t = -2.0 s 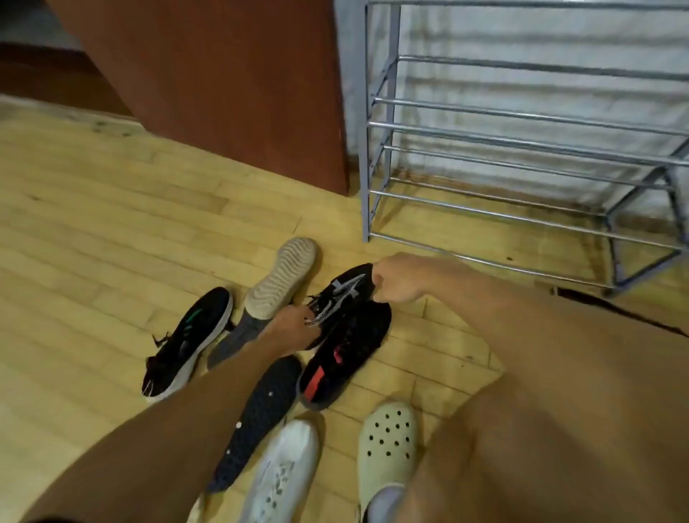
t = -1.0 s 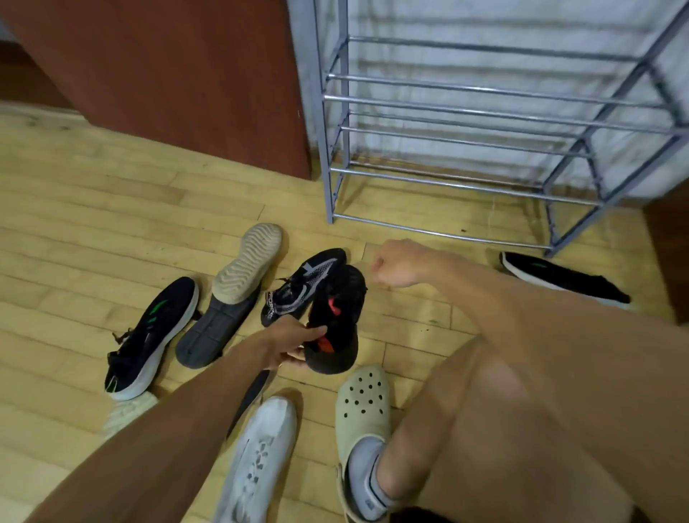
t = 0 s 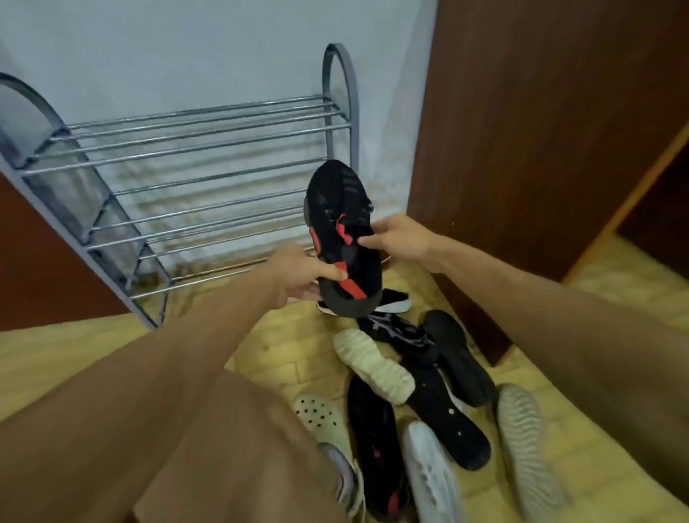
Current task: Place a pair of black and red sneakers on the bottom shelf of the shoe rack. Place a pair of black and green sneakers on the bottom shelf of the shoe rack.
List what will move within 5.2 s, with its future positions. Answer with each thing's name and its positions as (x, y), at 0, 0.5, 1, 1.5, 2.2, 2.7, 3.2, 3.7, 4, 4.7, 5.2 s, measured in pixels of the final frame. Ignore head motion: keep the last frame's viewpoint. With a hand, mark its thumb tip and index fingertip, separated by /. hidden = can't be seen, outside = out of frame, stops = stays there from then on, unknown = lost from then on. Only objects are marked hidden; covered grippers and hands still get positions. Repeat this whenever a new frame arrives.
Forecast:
black and red sneaker: (342, 237) (367, 344) (355, 357) (343, 360) (343, 330) (303, 311) (300, 279) (298, 274) stops
black and red sneaker: (378, 444) (378, 444) (378, 444) (378, 457) (419, 373) (344, 296) (327, 264) stops
black and green sneaker: (382, 302) (382, 302) (382, 302) (382, 302) (382, 302) (382, 302) (382, 302) (382, 302) (382, 302) (362, 304) (366, 269)
left hand: (347, 280)/(341, 272) (362, 377)/(362, 366) (355, 384)/(351, 373) (342, 393)/(341, 382) (348, 359)/(343, 347) (307, 322)/(298, 320) (299, 285)/(296, 286) (303, 290)/(298, 291) (321, 300)/(322, 300) (343, 308)/(340, 313) (362, 286)/(350, 300)
right hand: (360, 240)/(355, 243) (426, 391)/(425, 401) (386, 471)/(408, 431) (397, 485)/(409, 461) (456, 392)/(446, 367) (367, 317)/(367, 306) (340, 281)/(341, 273) (352, 289)/(351, 286) (396, 299)/(396, 302) (392, 304)/(395, 304) (409, 274)/(412, 272)

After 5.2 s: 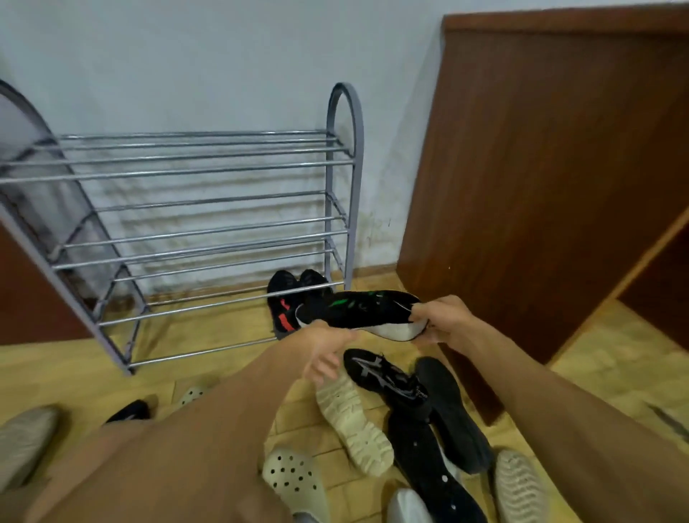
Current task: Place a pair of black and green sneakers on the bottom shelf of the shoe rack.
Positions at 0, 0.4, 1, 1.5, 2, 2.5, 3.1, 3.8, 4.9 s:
black and green sneaker: (362, 313) (240, 250) outside outside outside outside outside outside (180, 396)
black and green sneaker: hidden hidden hidden outside outside outside outside outside (103, 420)
left hand: (358, 333)/(343, 346) (274, 273)/(260, 269) outside outside outside outside outside outside (95, 451)/(92, 447)
right hand: (408, 322)/(411, 320) (311, 292)/(312, 288) outside outside outside outside outside outside (185, 416)/(202, 407)

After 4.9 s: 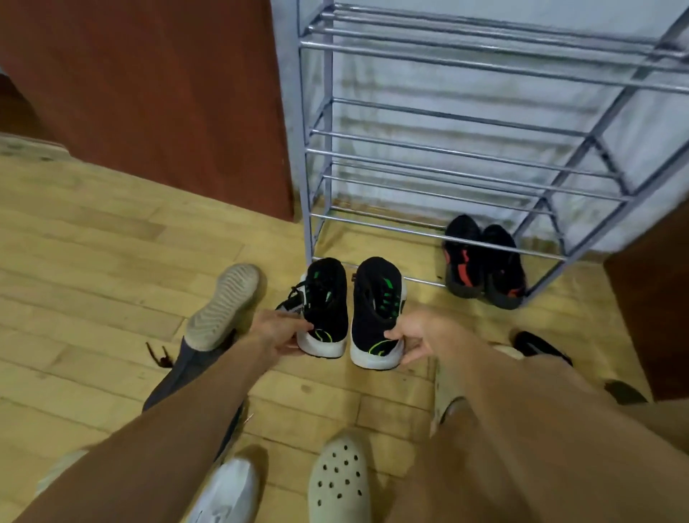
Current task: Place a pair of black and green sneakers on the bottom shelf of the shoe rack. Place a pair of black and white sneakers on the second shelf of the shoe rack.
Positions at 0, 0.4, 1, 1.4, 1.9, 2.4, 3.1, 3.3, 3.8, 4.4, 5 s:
black and green sneaker: (378, 313) (398, 268) (396, 246) (395, 240) stops
black and green sneaker: (323, 307) (356, 259) (358, 237) stops
black and white patterned sneaker: (293, 303) (293, 303) (293, 303) (293, 303) (293, 303) (293, 303) (282, 335) (288, 330) (395, 147) (664, 263) (569, 340)
black and white patterned sneaker: (540, 348) (540, 348) (540, 348) (540, 348) (540, 348) (540, 348) (540, 348) (540, 348) (540, 348) (540, 348) (566, 395)
left hand: (313, 330)/(307, 324) (346, 279)/(338, 270) (345, 251)/(338, 244) (342, 257)/(332, 256) (237, 342)/(232, 339) (240, 374)/(226, 359) (267, 363)/(250, 354) (278, 363)/(267, 362) (377, 242)/(381, 218) (668, 334)/(643, 312) (552, 366)/(548, 356)
right hand: (386, 336)/(393, 330) (402, 288)/(408, 290) (399, 263)/(401, 266) (388, 264)/(389, 268) (294, 324)/(306, 324) (292, 349)/(301, 340) (336, 341)/(334, 346) (337, 334)/(335, 336) (408, 215)/(415, 202) outside (619, 414)/(631, 427)

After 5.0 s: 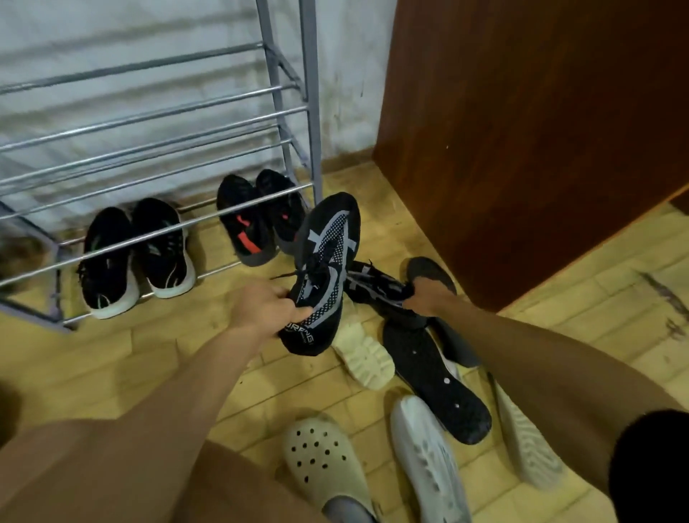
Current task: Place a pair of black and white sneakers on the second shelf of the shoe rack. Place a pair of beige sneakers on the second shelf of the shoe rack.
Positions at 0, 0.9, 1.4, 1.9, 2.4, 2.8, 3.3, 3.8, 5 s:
black and white patterned sneaker: (321, 274) (307, 269) (245, 238) (211, 184) (221, 175) (215, 164) stops
black and white patterned sneaker: (383, 293) (388, 310) (320, 232) (262, 167) (263, 160) (260, 154) stops
beige sneaker with pink and grey panels: (363, 350) (363, 350) (363, 350) (363, 350) (363, 350) (363, 350) (363, 350) (344, 335) (327, 322)
left hand: (313, 311)/(309, 302) (312, 306)/(298, 302) (257, 266)/(241, 273) (209, 192)/(188, 193) (211, 172)/(210, 178) (250, 228)/(246, 237) (340, 343)/(326, 358) (318, 349)/(304, 341) (288, 347)/(286, 355)
right hand: (402, 299)/(413, 303) (406, 339)/(416, 325) (349, 263)/(348, 245) (266, 179)/(279, 169) (279, 168)/(281, 163) (330, 240)/(335, 242) (400, 338)/(406, 332) (357, 381)/(375, 343) (337, 356)/(349, 344)

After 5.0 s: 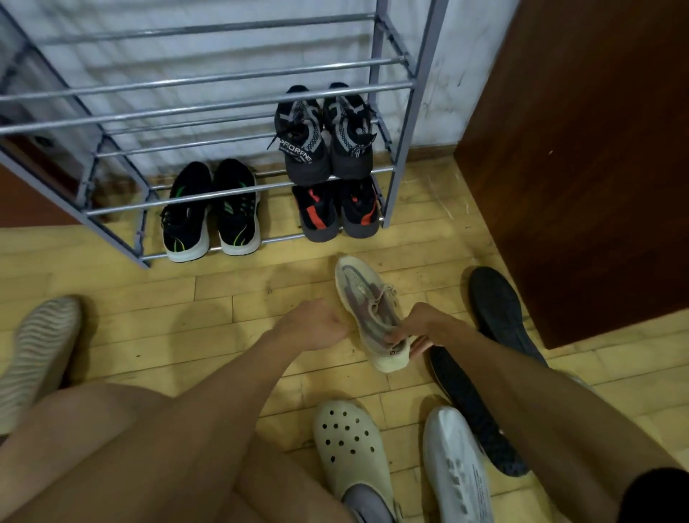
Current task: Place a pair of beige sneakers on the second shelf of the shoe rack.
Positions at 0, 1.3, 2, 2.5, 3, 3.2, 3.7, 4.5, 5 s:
beige sneaker with pink and grey panels: (371, 313) outside (107, 339) (173, 335) (180, 342) (185, 351) (85, 438) outside (34, 477)
light yellow sneaker with ribbed sole: (39, 361) (39, 361) (39, 361) (42, 358) (96, 438) (76, 449) (0, 498) stops
left hand: (345, 326)/(340, 334) outside outside (19, 401)/outside (114, 503)/(129, 465) (98, 499)/(112, 468) outside outside outside
right hand: (386, 347)/(398, 339) outside (48, 405)/(63, 387) (129, 376)/(147, 361) (139, 405)/(167, 375) (146, 404)/(166, 382) (34, 521)/(68, 466) outside outside/(35, 508)

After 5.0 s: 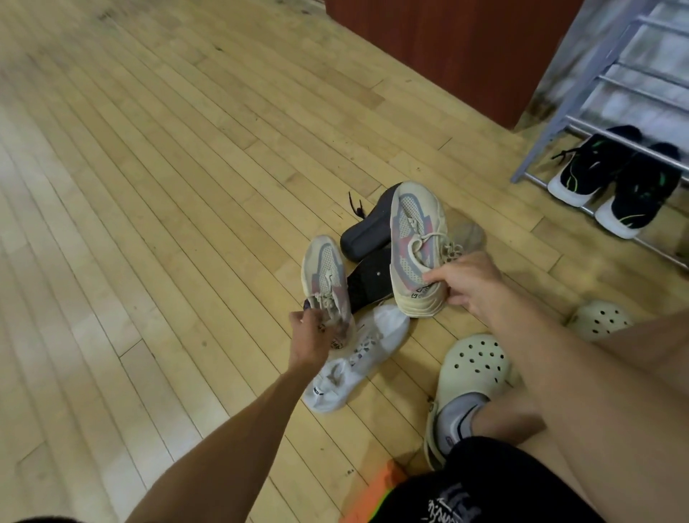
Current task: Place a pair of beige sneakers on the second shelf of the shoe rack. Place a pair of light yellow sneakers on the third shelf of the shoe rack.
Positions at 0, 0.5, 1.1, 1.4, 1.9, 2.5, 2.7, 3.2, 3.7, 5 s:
beige sneaker with pink and grey panels: (418, 249) (426, 252) (592, 186) outside outside outside stops
beige sneaker with pink and grey panels: (327, 291) (332, 289) (495, 167) (611, 153) (682, 90) (659, 101) stops
light yellow sneaker with ribbed sole: (461, 242) (461, 242) (461, 242) (461, 242) (461, 242) (461, 242) (461, 242) (461, 242) (450, 264) (631, 119)
left hand: (336, 324)/(324, 313) (342, 314)/(330, 319) (496, 198)/(455, 195) (600, 170)/(564, 163) (679, 100)/(638, 93) (671, 90)/(632, 96) (626, 103)/(604, 112) (447, 218)/(437, 218) (432, 291)/(414, 286) (588, 166)/(572, 170)
right hand: (419, 280)/(433, 267) (428, 282)/(441, 270) (593, 217)/(607, 213) outside outside outside outside/(685, 140) (510, 217)/(515, 219) (501, 253)/(494, 259) (638, 161)/(622, 170)

